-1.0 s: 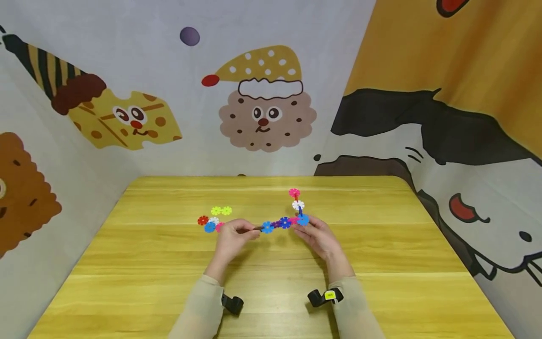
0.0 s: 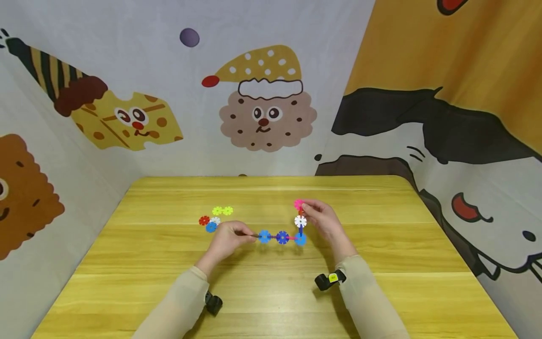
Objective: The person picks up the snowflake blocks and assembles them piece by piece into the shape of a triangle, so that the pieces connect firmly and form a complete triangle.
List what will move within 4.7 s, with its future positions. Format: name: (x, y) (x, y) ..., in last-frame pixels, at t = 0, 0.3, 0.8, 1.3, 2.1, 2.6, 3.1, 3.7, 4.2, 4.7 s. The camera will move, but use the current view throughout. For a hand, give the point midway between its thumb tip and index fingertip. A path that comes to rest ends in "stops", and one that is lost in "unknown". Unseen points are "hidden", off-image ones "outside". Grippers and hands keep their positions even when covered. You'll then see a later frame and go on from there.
multicolored snowflake block assembly: (288, 235) (287, 238) (286, 240) (286, 241) (285, 243) stops
blue snowflake block: (211, 227) (211, 227) (211, 227) (211, 227) (212, 228) (212, 229) (211, 229) (236, 222) (274, 218) (281, 216)
left hand: (256, 239) (258, 241) (246, 236) (218, 225) (214, 229) (212, 229) (213, 230) (236, 225) (274, 219) (283, 217)
right hand: (303, 204) (302, 206) (300, 208) (299, 209) (298, 210) stops

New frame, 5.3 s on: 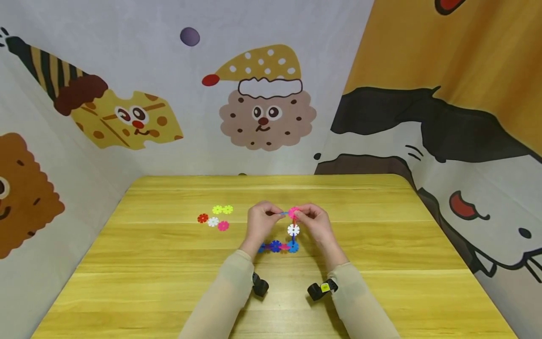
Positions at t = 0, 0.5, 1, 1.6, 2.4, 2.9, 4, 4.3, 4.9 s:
left hand: (285, 214) (285, 214) (286, 213) (285, 213) (228, 220) (203, 216) (205, 220) stops

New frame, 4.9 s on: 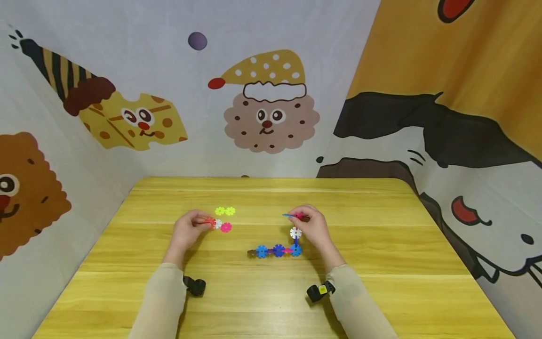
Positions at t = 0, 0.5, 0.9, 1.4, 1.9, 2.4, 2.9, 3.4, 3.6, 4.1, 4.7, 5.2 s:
red snowflake block: (210, 221) (255, 219) (275, 216) (277, 216) stops
left hand: (210, 221) (255, 219) (274, 218) (278, 213) (281, 211) (282, 211) (278, 212) (249, 215) (233, 216) (215, 220) (216, 223) (217, 225)
right hand: (291, 217) (290, 217) (290, 217) (290, 217) (291, 216) (286, 215) (279, 216) stops

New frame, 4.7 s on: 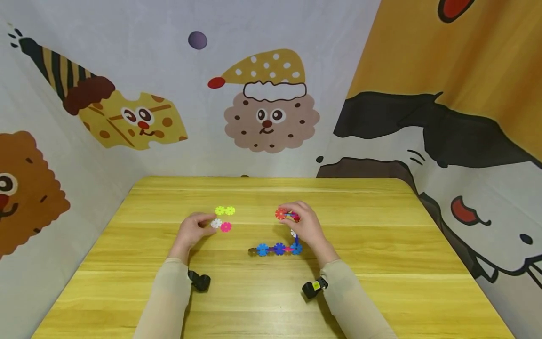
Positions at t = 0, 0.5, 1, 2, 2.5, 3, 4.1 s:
white snowflake block: (217, 223) (217, 225) (214, 225) (242, 216) (271, 215) (275, 216) (275, 215)
left hand: (216, 223) (217, 224) (215, 225) (243, 217) (270, 216) (273, 217) (274, 215)

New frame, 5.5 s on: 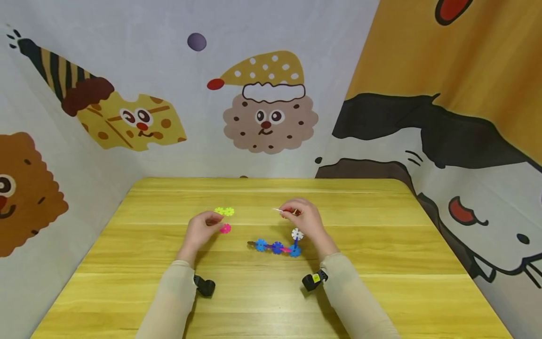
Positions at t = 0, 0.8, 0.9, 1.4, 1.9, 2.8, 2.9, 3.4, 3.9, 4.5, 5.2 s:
multicolored snowflake block assembly: (286, 247) (274, 249) (273, 249) (272, 249) (275, 249) (276, 249) (276, 249) (276, 248) (278, 251) stops
pink snowflake block: (225, 229) (226, 228) (226, 228) (226, 228) (225, 229) (250, 206) (254, 205) (268, 207) (271, 209) (273, 207) (277, 207)
left hand: (224, 222) (225, 225) (226, 226) (227, 228) (227, 228) (249, 206) (255, 205) (269, 205) (272, 205) (270, 204) (267, 204)

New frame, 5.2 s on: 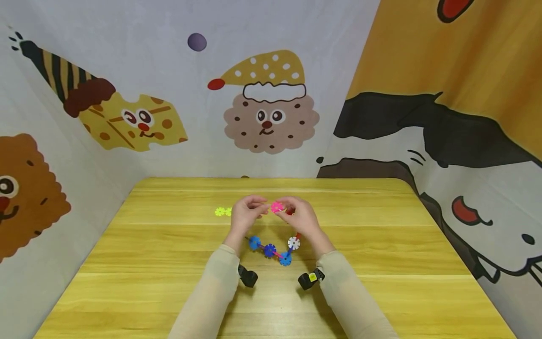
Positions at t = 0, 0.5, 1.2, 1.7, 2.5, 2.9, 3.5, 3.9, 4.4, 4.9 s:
neon yellow snowflake block: (220, 212) (220, 212) (220, 212) (220, 212) (220, 214) (220, 215) (220, 214) (224, 213) (257, 203) (270, 205)
left hand: (268, 204) (245, 204) (223, 205) (221, 209) (223, 212) (224, 215) (224, 215) (224, 212) (257, 201) (271, 202)

